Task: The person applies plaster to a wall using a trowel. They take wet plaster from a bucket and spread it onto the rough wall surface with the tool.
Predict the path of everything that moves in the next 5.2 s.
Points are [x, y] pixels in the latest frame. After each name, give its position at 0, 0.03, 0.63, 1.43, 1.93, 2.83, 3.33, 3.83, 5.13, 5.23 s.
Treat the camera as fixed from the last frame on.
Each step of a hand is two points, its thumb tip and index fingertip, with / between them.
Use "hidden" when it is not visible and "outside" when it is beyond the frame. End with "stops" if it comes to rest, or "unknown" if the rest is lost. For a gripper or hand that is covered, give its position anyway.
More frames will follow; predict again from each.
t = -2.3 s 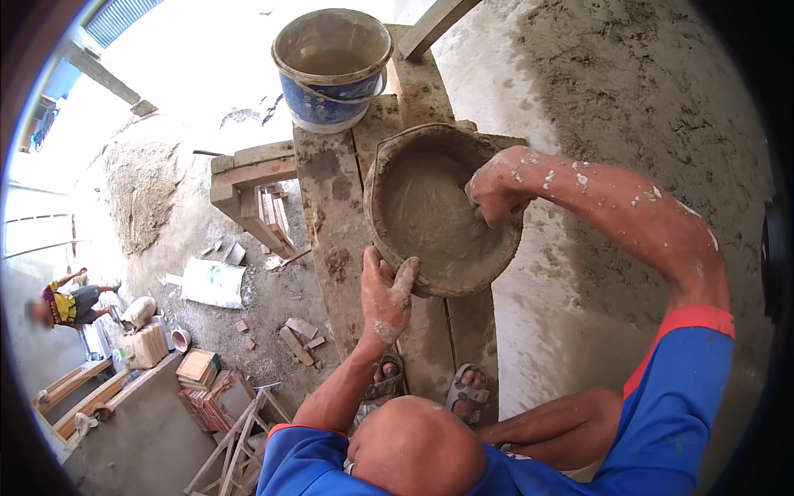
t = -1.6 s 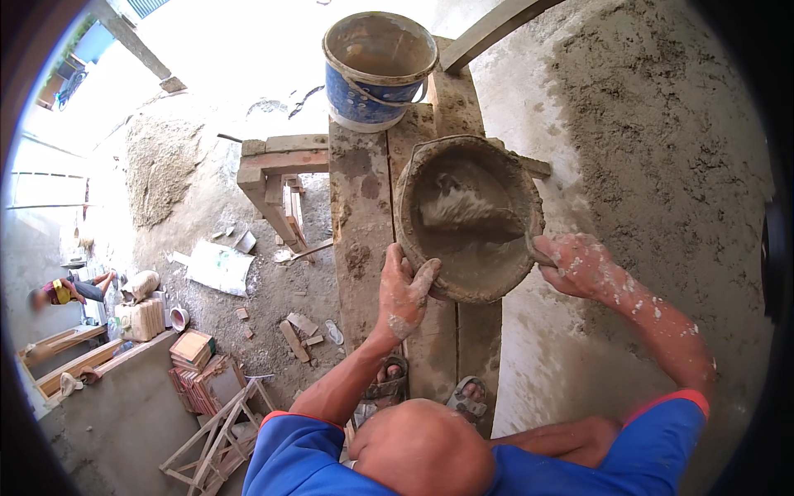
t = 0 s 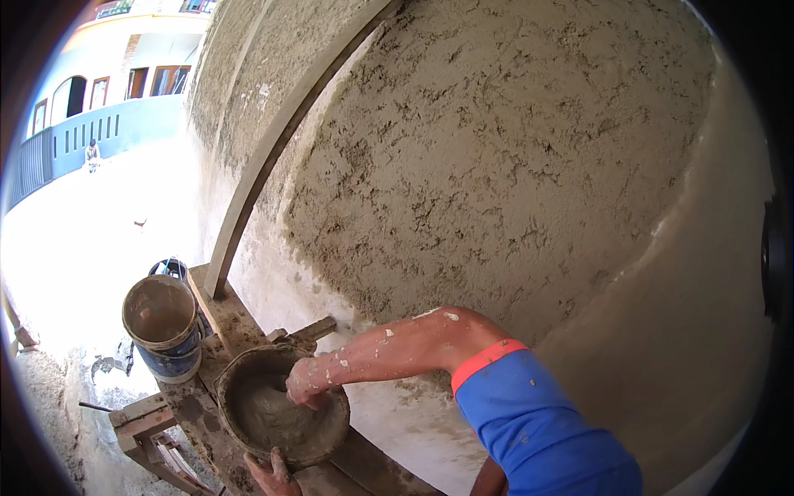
wooden-handled trowel: [280, 386] [284, 390] [309, 357] [282, 354] [300, 402] [288, 405] [284, 363] [310, 410] [305, 361] [293, 354]
left hand: [272, 451]/[247, 446] [273, 452]/[247, 447] [283, 445]/[269, 449] [278, 449]/[267, 454] [282, 448]/[271, 451] [279, 449]/[267, 450] [278, 447]/[267, 448] [284, 446]/[272, 447] [290, 452]/[269, 438] [289, 450]/[269, 435]
right hand: [317, 404]/[310, 398] [319, 408]/[312, 403] [349, 371]/[343, 363] [303, 367]/[300, 361] [326, 411]/[321, 406] [319, 410]/[313, 406] [307, 366]/[302, 362] [329, 416]/[319, 409] [338, 360]/[333, 357] [322, 356]/[324, 356]

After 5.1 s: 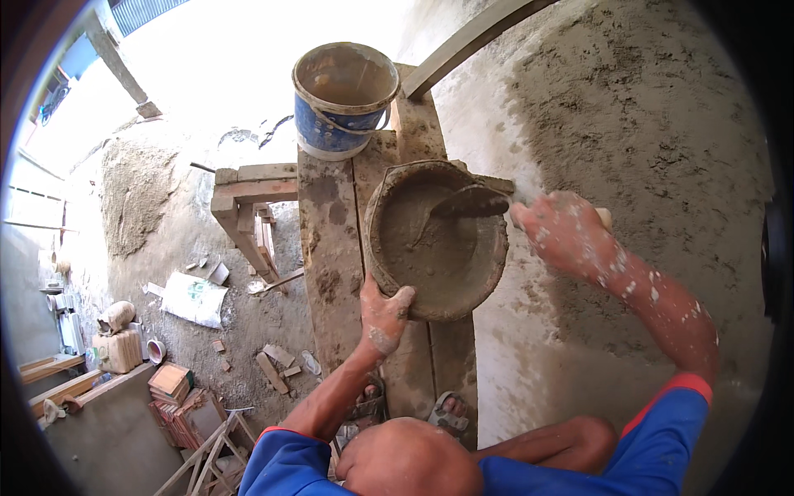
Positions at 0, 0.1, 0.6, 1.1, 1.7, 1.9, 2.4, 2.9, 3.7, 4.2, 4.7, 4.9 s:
mortar-coated plaster bucket: [437, 239] [437, 238] [438, 247] [454, 238] [434, 242] [435, 239] [430, 239] [429, 241] [429, 245] [427, 237] stops
wooden-handled trowel: [494, 205] [482, 190] [439, 239] [489, 179] [455, 258] [454, 269] [467, 227] [468, 242] [449, 259] [466, 189] [478, 197] [456, 203]
left hand: [408, 288]/[395, 260] [409, 286]/[397, 257] [403, 277]/[396, 242] [399, 264]/[389, 224] [393, 268]/[387, 231] [393, 264]/[387, 231] [386, 265]/[382, 235] [386, 264]/[384, 233] [384, 265]/[382, 237] [387, 263]/[388, 248] [390, 269]/[385, 247] [392, 262]/[387, 236]
right hand: [530, 227]/[525, 221] [512, 212]/[513, 212] [456, 257]/[457, 254] [489, 207]/[491, 200] [472, 271]/[467, 262] [459, 281]/[458, 268] [505, 258]/[508, 246] [507, 256]/[498, 245] [465, 283]/[457, 267] [499, 221]/[499, 214] [513, 226]/[507, 216] [479, 225]/[477, 221]

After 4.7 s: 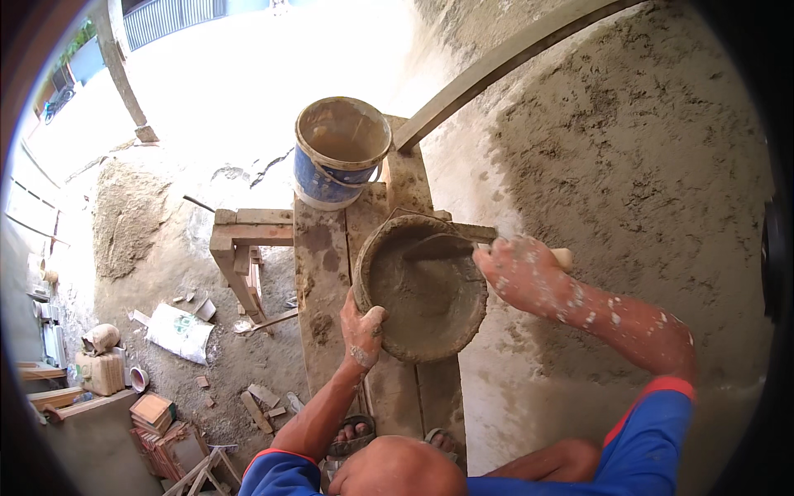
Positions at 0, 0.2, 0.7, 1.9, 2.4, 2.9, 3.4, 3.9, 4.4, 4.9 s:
wooden-handled trowel: [462, 248] [441, 253] [443, 307] [442, 308] [462, 245] [421, 294] [469, 241] [512, 301] [467, 313] [446, 261]
left hand: [381, 314]/[377, 293] [383, 308]/[378, 283] [383, 309]/[374, 279] [382, 310]/[374, 281] [380, 300]/[374, 270] [381, 302]/[380, 271] [375, 303]/[373, 273] [375, 303]/[369, 266] [378, 289]/[371, 267] [378, 296]/[367, 272]
right hand: [494, 273]/[488, 264] [463, 273]/[461, 269] [460, 322]/[456, 309] [458, 319]/[454, 307] [493, 274]/[491, 264] [454, 296]/[452, 293] [517, 270]/[516, 259] [529, 339]/[529, 325] [481, 344]/[484, 325] [464, 290]/[464, 287]

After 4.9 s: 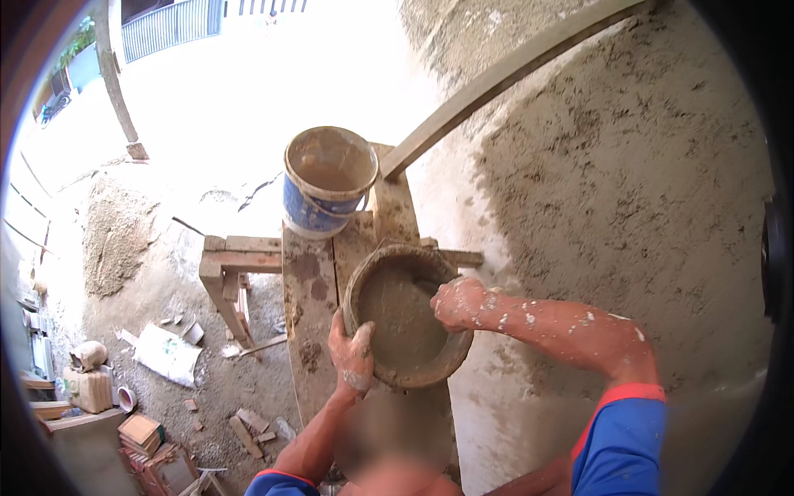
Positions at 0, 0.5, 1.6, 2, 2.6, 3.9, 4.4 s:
wooden-handled trowel: [433, 289] [425, 341] [429, 333] [422, 262] [427, 340] [443, 276] [427, 348]
left hand: [366, 325]/[355, 302] [389, 340]/[361, 308] [378, 312]/[376, 292] [369, 323]/[366, 297] [379, 347]/[371, 319] [378, 349]/[364, 323] [377, 347]/[361, 324]
right hand: [451, 317]/[451, 314] [430, 349]/[437, 347] [454, 334]/[455, 330] [450, 282]/[453, 278] [438, 350]/[440, 347] [463, 303]/[462, 295] [434, 362]/[432, 351]

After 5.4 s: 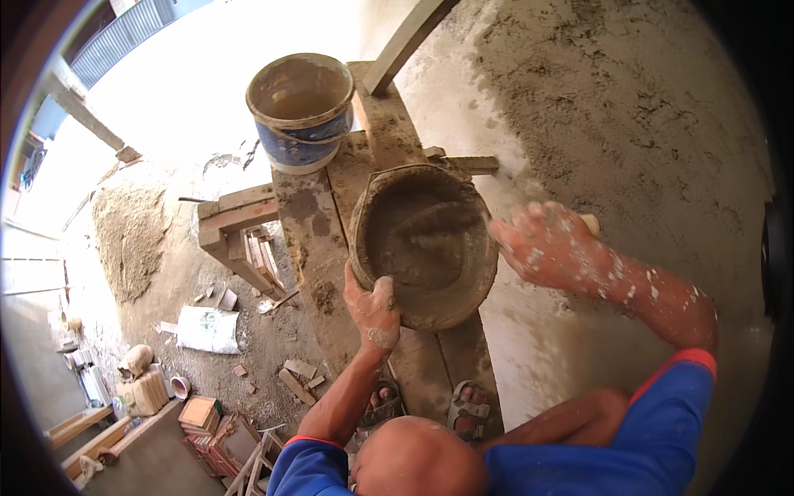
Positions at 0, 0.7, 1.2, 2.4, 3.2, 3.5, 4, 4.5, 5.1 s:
mortar-coated plaster bucket: [423, 247] [420, 246] [423, 251] [431, 268] [438, 267] [432, 265] [429, 266] [447, 266] [438, 263]
wooden-handled trowel: [466, 219] [445, 266] [456, 247] [478, 266] [458, 281] [470, 268] [530, 232] [513, 237] [465, 271]
left hand: [384, 280]/[361, 255] [382, 282]/[372, 257] [387, 294]/[366, 262] [391, 305]/[378, 275] [395, 298]/[385, 268] [387, 295]/[375, 265] [381, 294]/[366, 259] [405, 295]/[394, 262] [393, 290]/[383, 254]
right hand: [512, 250]/[514, 238] [476, 288]/[478, 274] [474, 276]/[477, 268] [513, 314]/[511, 285] [495, 306]/[497, 287] [506, 294]/[511, 278] [561, 253]/[552, 242] [553, 276]/[553, 251] [509, 299]/[505, 275]

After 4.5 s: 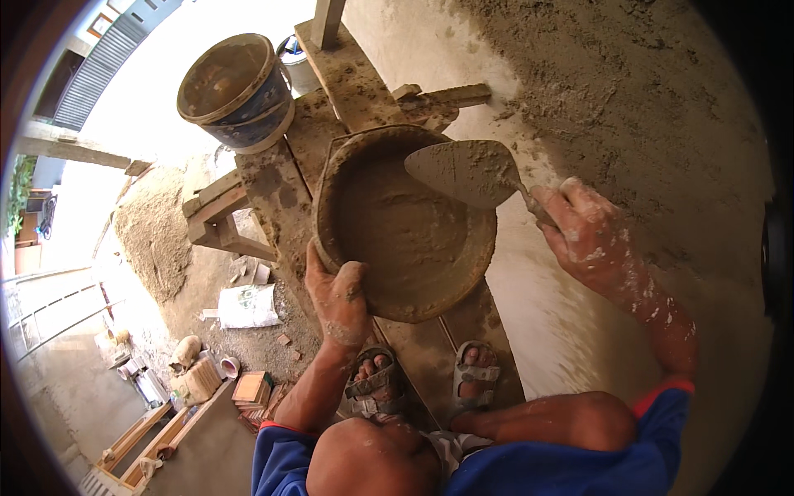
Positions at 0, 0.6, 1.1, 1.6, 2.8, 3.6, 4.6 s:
wooden-handled trowel: [486, 177] [433, 225] [513, 130] [472, 172] [542, 53] [445, 241] [602, 4]
left hand: [355, 264]/[341, 229] [342, 260]/[328, 222] [339, 263]/[324, 224] [355, 260]/[340, 226] [342, 258]/[331, 217] [353, 249]/[343, 213] [339, 254]/[329, 213]
right hand: [547, 224]/[543, 190] [492, 256]/[486, 225] [557, 148]/[551, 136] [543, 216]/[524, 184] [577, 75]/[579, 66] [477, 261]/[458, 236] [625, 26]/[627, 16]

